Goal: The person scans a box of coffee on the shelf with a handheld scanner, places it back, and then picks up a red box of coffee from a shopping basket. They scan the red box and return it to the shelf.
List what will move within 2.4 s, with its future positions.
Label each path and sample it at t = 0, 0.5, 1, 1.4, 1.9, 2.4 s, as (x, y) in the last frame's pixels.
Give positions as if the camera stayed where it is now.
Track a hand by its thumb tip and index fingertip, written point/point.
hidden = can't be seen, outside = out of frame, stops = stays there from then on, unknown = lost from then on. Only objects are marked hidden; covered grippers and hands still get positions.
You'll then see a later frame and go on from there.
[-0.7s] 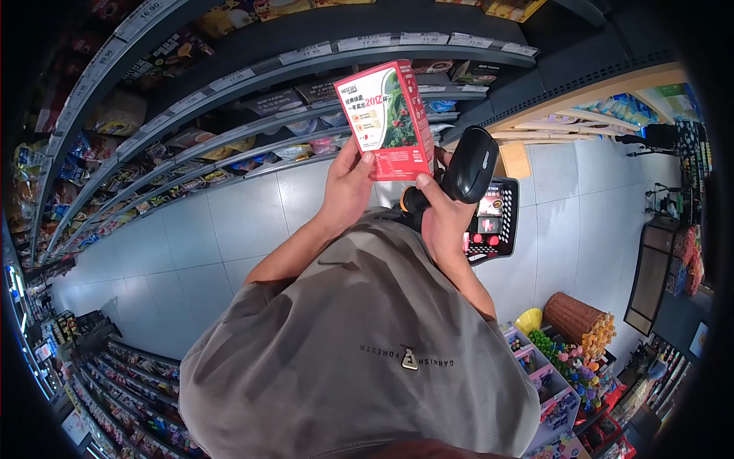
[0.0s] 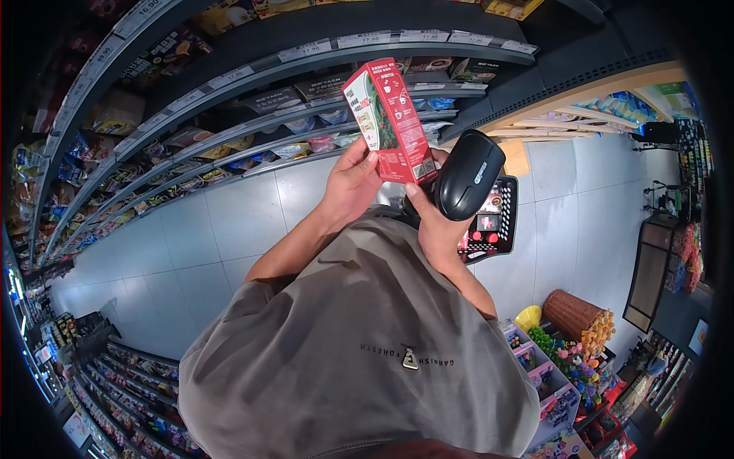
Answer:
red Nescafe coffee box: (389, 122) (389, 117) (383, 121) (377, 122) (368, 121) (358, 132)
black handheld barcode scanner: (467, 177) (465, 177) (404, 202) (394, 209) (405, 209) (457, 168)
left hand: (375, 152)/(388, 129) (371, 149)/(388, 133) (355, 134)/(376, 132) (350, 135)/(367, 138) (339, 142)/(361, 137) (340, 150)/(387, 159)
right hand: (407, 183)/(442, 153) (413, 184)/(442, 155) (385, 232)/(394, 205) (381, 234)/(392, 209) (376, 232)/(387, 207) (422, 176)/(434, 152)

